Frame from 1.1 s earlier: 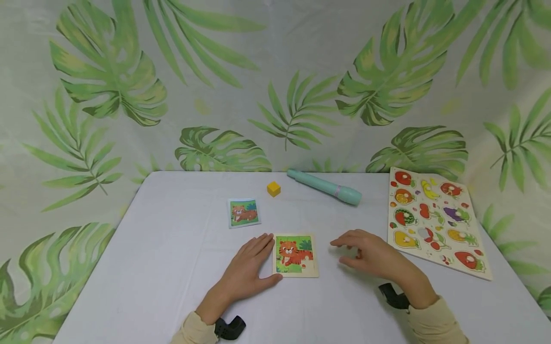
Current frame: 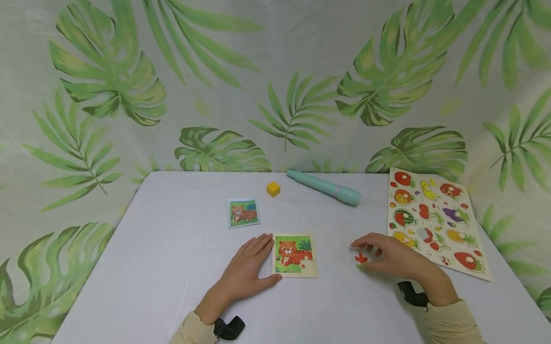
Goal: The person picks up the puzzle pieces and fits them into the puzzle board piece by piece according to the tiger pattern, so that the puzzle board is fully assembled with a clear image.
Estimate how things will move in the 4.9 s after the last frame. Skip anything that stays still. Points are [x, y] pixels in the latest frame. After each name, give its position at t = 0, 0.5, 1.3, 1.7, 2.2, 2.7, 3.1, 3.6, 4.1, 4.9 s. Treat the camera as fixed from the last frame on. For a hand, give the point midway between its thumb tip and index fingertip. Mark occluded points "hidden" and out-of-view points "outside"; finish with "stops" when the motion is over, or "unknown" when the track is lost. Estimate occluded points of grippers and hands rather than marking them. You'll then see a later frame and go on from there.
orange and green tiger puzzle piece: [362, 260] [362, 260] [361, 260] [362, 261] [362, 260] [362, 261] [359, 260] [354, 256] [348, 253] [334, 250]
right hand: [359, 254] [361, 258] [362, 261] [362, 261] [362, 261] [361, 260] [360, 259] [356, 255] [351, 254] [335, 250]

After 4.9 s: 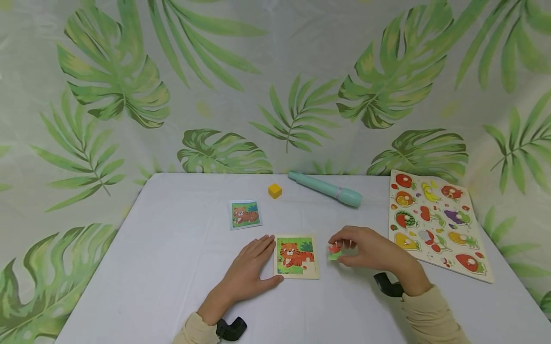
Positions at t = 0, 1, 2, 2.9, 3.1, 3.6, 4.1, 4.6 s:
orange and green tiger puzzle piece: [336, 251] [315, 261] [309, 266] [309, 266] [308, 266] [308, 266] [307, 267] hidden
right hand: [337, 251] [318, 260] [311, 268] stops

